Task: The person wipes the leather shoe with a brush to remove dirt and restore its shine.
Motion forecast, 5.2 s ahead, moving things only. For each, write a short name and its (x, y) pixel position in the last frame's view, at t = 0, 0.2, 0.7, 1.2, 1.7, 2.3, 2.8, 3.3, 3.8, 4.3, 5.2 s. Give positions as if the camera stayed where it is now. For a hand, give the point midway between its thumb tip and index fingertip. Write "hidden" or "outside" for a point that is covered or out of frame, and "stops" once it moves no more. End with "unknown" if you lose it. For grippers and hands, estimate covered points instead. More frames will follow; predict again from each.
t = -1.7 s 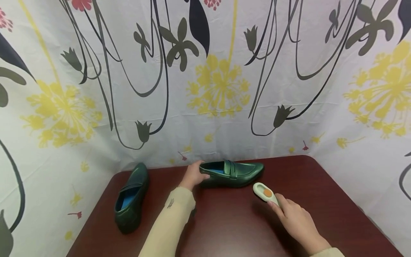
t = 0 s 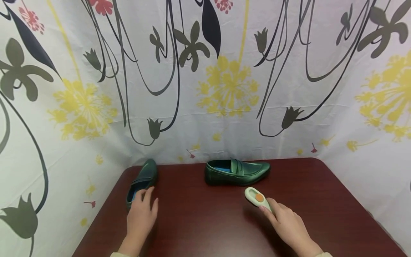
green leather loafer: (143, 183) (143, 183) (142, 188) (144, 189) (147, 195) (159, 205) (176, 207) (194, 204) (208, 203) (222, 200) (229, 199)
white shoe brush with orange button: (258, 198) (257, 200) (251, 198) (252, 199) (250, 200) (251, 200) (252, 196) (249, 195) (247, 195) (245, 194) (241, 194)
left hand: (158, 194) (148, 195) (141, 202) (138, 204) (134, 206) (133, 208) (147, 202) (168, 195) (184, 190) (198, 186) (210, 189)
right hand: (266, 205) (264, 206) (259, 203) (259, 204) (258, 205) (259, 205) (259, 201) (258, 201) (257, 200) (255, 199) (250, 197)

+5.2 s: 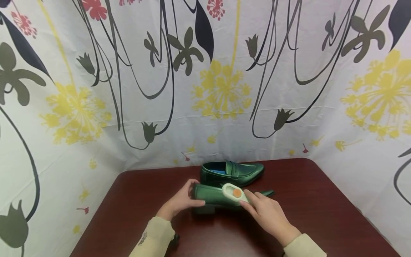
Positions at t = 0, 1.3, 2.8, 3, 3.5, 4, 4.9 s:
green leather loafer: (225, 198) (235, 189) (229, 190) (226, 192) (225, 191) (228, 191) (229, 192)
white shoe brush with orange button: (236, 194) (203, 190) (222, 190) (227, 190) (238, 190) (248, 188) (268, 182)
right hand: (245, 197) (212, 193) (232, 192) (237, 192) (248, 193) (258, 191) (278, 185)

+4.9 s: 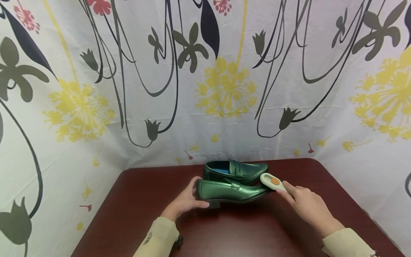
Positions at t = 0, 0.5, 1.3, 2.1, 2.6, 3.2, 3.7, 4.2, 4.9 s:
white shoe brush with orange button: (274, 183) (279, 180) (277, 182) (262, 187) (256, 190) (246, 190) (232, 190) (218, 195) (205, 195)
right hand: (284, 186) (288, 184) (285, 185) (271, 191) (265, 193) (255, 193) (240, 194) (228, 197) (215, 196)

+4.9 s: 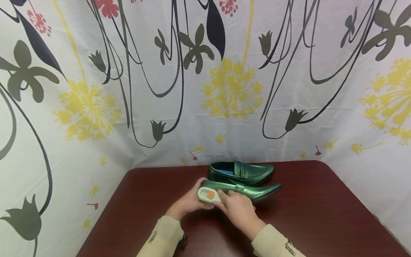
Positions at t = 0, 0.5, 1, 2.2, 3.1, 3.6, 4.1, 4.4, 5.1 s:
green leather loafer: (241, 191) (242, 193) (241, 193) (236, 196) (238, 200) (239, 201) (237, 204) stops
white shoe brush with orange button: (210, 196) (209, 192) (220, 194) (255, 200) (270, 197) (261, 192) (244, 192) (250, 195) (261, 196)
left hand: (214, 192) (215, 194) (214, 193) (214, 193) (213, 196) (214, 200) (215, 205) stops
right hand: (220, 197) (218, 193) (230, 197) (265, 203) (280, 201) (269, 199) (253, 199) (258, 199) (269, 202)

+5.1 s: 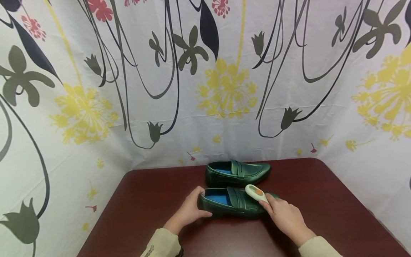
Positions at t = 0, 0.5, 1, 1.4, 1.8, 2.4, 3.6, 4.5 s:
green leather loafer: (236, 203) (236, 203) (237, 203) (237, 203) (237, 203) (236, 194) (237, 196) (235, 200)
white shoe brush with orange button: (258, 194) (268, 195) (275, 194) (275, 193) (274, 192) (273, 190) (274, 191) (254, 187)
left hand: (212, 204) (212, 204) (213, 201) (212, 188) (210, 191) (209, 192) (210, 194) (209, 201)
right hand: (265, 199) (276, 199) (284, 199) (285, 197) (282, 197) (283, 199) (281, 198) (261, 195)

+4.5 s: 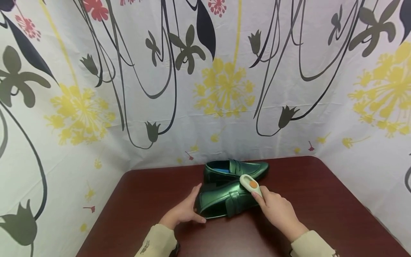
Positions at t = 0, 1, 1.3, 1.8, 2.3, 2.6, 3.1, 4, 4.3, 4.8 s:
white shoe brush with orange button: (252, 186) (222, 191) (213, 193) (203, 198) (206, 196) (216, 191) (239, 185) (274, 191) (281, 195) (287, 199)
right hand: (259, 193) (232, 201) (224, 202) (214, 205) (217, 202) (227, 197) (250, 196) (283, 200) (288, 204) (293, 208)

